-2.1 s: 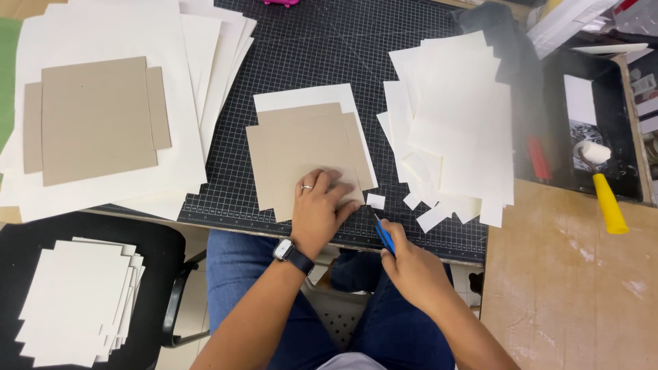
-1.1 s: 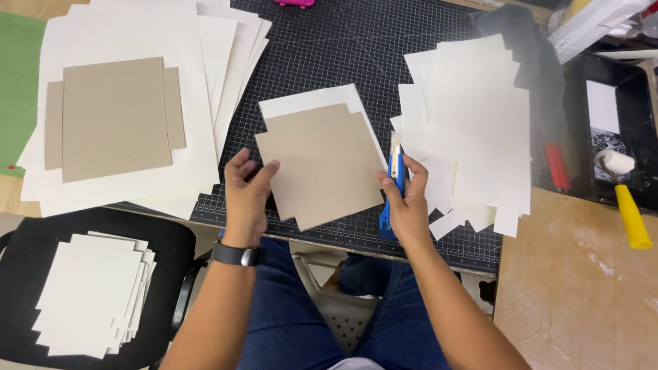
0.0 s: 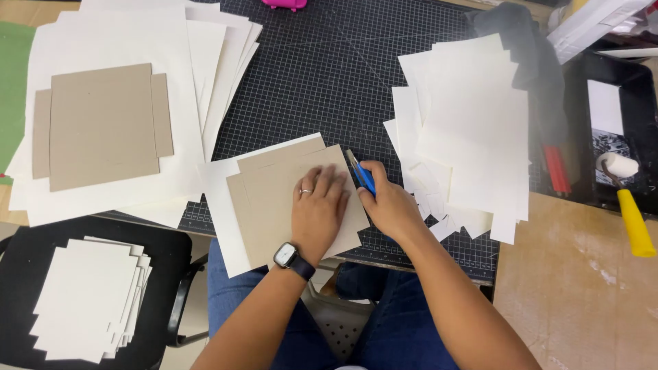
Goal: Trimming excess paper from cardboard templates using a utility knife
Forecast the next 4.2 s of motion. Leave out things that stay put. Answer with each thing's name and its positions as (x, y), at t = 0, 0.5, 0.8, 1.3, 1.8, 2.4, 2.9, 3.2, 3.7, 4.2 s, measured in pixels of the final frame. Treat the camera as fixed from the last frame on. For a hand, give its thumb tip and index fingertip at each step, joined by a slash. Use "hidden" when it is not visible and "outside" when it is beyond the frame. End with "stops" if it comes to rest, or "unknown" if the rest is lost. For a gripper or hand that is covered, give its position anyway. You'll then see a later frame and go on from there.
blue utility knife: (366, 180) (361, 185) (370, 215) (398, 196) (328, 147) (414, 223) (390, 202) (363, 156) (354, 153) (353, 172)
brown cardboard template with white paper backing: (296, 203) (295, 205) (295, 206) (296, 203) (294, 207) (295, 218) (298, 175) (293, 178) stops
left hand: (345, 193)/(344, 175) (345, 193)/(341, 178) (345, 193)/(342, 177) (333, 194)/(334, 180) (300, 281)/(297, 275) (252, 217)/(251, 192) (319, 134)/(319, 96) (338, 176)/(335, 156) stops
right hand: (362, 190)/(362, 170) (360, 197)/(358, 179) (373, 231)/(368, 209) (390, 209)/(394, 189) (323, 159)/(324, 132) (406, 220)/(421, 192) (381, 203)/(392, 177) (355, 162)/(360, 141) (351, 160)/(351, 140) (352, 182)/(352, 163)

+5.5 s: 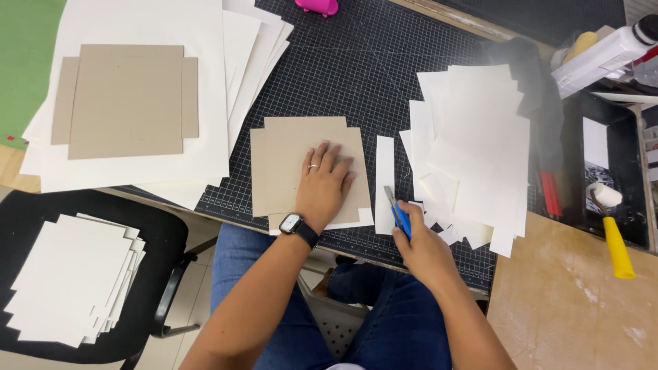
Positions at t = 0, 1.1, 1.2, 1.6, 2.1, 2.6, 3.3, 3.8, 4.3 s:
blue utility knife: (401, 220) (372, 248) (372, 247) (368, 240) (391, 259) (389, 177) (387, 183) (376, 169) (373, 170)
brown cardboard template with white paper backing: (309, 173) (307, 172) (307, 173) (306, 172) (307, 173) (309, 173) (315, 192) stops
left hand: (353, 173)/(350, 162) (352, 219)/(353, 199) (352, 219)/(352, 200) (351, 220)/(351, 199) (348, 215)/(346, 190) (267, 159)/(232, 146) (341, 270)/(345, 285) (353, 184)/(352, 170) (357, 185)/(351, 170)
right hand: (396, 230)/(401, 206) (365, 257)/(371, 231) (364, 256)/(370, 231) (368, 253)/(366, 232) (385, 275)/(386, 248) (382, 173)/(400, 156) (380, 184)/(384, 163) (370, 179)/(372, 158) (370, 181)/(370, 162)

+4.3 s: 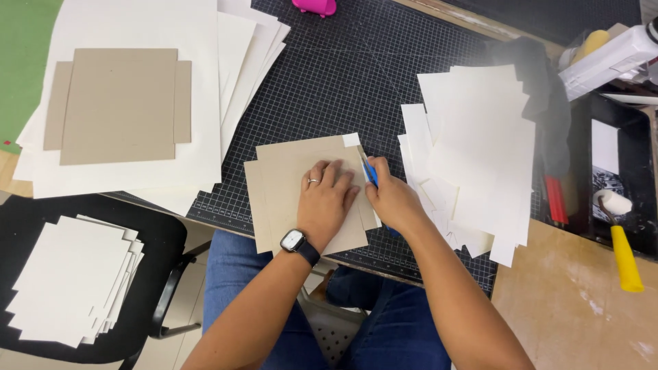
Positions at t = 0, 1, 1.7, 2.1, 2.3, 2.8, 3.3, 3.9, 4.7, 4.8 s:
blue utility knife: (371, 175) (393, 262) (431, 220) (382, 225) (394, 262) (373, 271) (342, 248) (340, 245) (335, 230) (334, 231)
brown cardboard template with white paper backing: (309, 194) (308, 196) (310, 196) (313, 214) (306, 209) (318, 156) stops
left hand: (356, 189)/(350, 174) (355, 187)/(349, 174) (300, 209)/(290, 189) (281, 204)/(266, 190) (280, 177)/(286, 152) (370, 142)/(391, 123) (310, 206)/(311, 186) (309, 207)/(311, 187) (314, 217)/(311, 186) (313, 216)/(312, 185)
right hand: (369, 187)/(369, 167) (389, 277)/(391, 249) (419, 231)/(429, 208) (369, 236)/(383, 207) (385, 273)/(402, 243) (364, 283)/(372, 251) (336, 262)/(332, 232) (338, 258)/(333, 230) (345, 248)/(334, 224) (349, 253)/(337, 227)

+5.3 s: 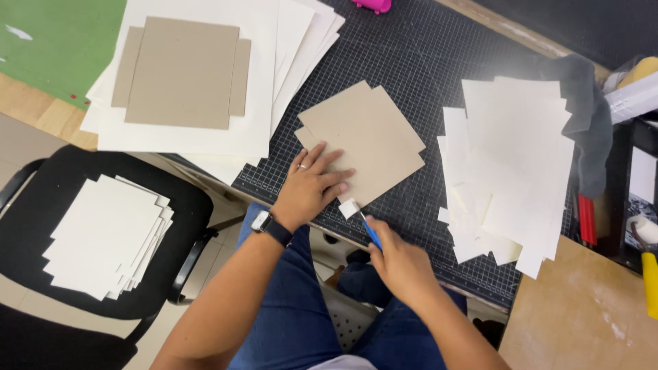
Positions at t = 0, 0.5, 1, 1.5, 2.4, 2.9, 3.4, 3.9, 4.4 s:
blue utility knife: (372, 235) (470, 236) (420, 202) (425, 210) (423, 207) (457, 182) (412, 187) (386, 128) (380, 126)
brown cardboard template with white paper backing: (360, 144) (365, 144) (347, 183) outside (96, 243) stops
brown cardboard template with white paper backing: (182, 73) (182, 73) (182, 73) (182, 73) (178, 77) (277, 146) (323, 152) stops
left hand: (345, 187)/(353, 173) (349, 119)/(338, 88) (305, 172)/(288, 178) outside (120, 139)/(120, 143) (212, 146)/(204, 143) (261, 123)/(234, 101) (366, 147)/(364, 128) (365, 146)/(362, 128)
right hand: (370, 249)/(369, 221) (459, 240)/(473, 220) (420, 193)/(440, 183) (426, 200)/(445, 191) (425, 198)/(442, 184) (459, 175)/(478, 162) (400, 183)/(413, 157) (385, 136)/(387, 113) (379, 135)/(380, 116)

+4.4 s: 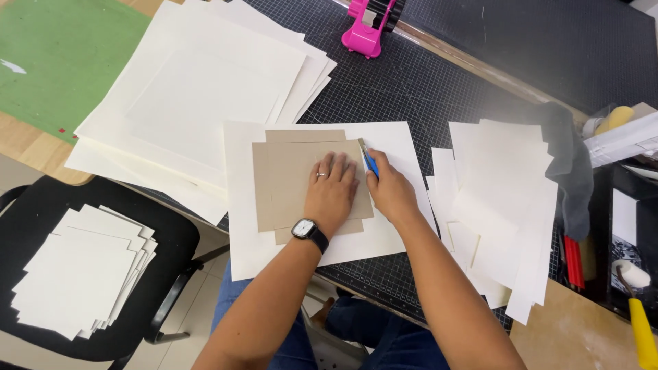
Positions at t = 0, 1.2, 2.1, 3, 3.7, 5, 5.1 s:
blue utility knife: (371, 163) (383, 223) (390, 266) (376, 247) (401, 295) (448, 276) (439, 279)
brown cardboard template with white paper backing: (313, 185) (310, 183) (311, 183) (311, 183) (312, 182) (332, 148) (357, 155)
left hand: (357, 182)/(354, 164) (358, 183)/(353, 163) (359, 182)/(354, 162) (360, 183)/(354, 163) (354, 177)/(354, 166) (339, 90)/(343, 60) (405, 90)/(402, 67)
right hand: (370, 172)/(371, 154) (384, 236)/(382, 217) (384, 276)/(390, 250) (377, 261)/(375, 242) (397, 307)/(393, 282) (451, 270)/(464, 255) (438, 277)/(447, 262)

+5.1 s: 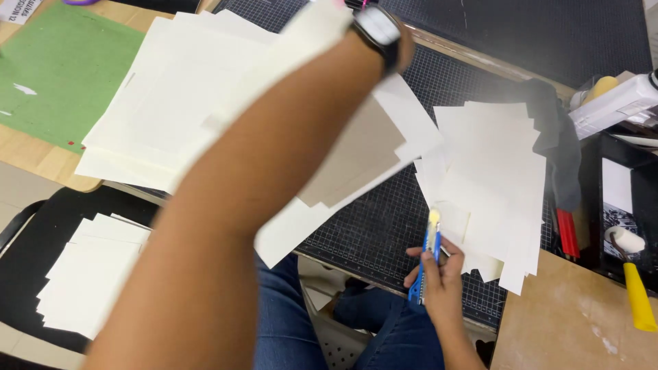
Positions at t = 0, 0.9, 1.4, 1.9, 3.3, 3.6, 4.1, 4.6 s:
blue utility knife: (428, 257) (406, 196) (338, 220) (330, 212) (360, 246) (474, 246) (529, 253) (414, 203)
brown cardboard template with white paper backing: (344, 146) (349, 159) (349, 155) (349, 155) (349, 155) (340, 152) (338, 157) (327, 187)
large rectangular white paper offcut: hidden (261, 184) (268, 174) (268, 171) (296, 209) (416, 189) (479, 190) (481, 186)
left hand: (380, 79)/(376, 57) (323, 220)/(317, 191) (310, 195)/(315, 176) (312, 194)/(316, 175) (302, 275)/(321, 253) (362, 225)/(369, 200) (396, 179)/(400, 166) (369, 205)/(371, 188)
right hand: (426, 255)/(435, 240) (411, 186)/(424, 175) (334, 233)/(334, 210) (333, 231)/(333, 210) (336, 251)/(356, 229) (452, 239)/(479, 231) (503, 245)/(534, 248) (404, 215)/(419, 191)

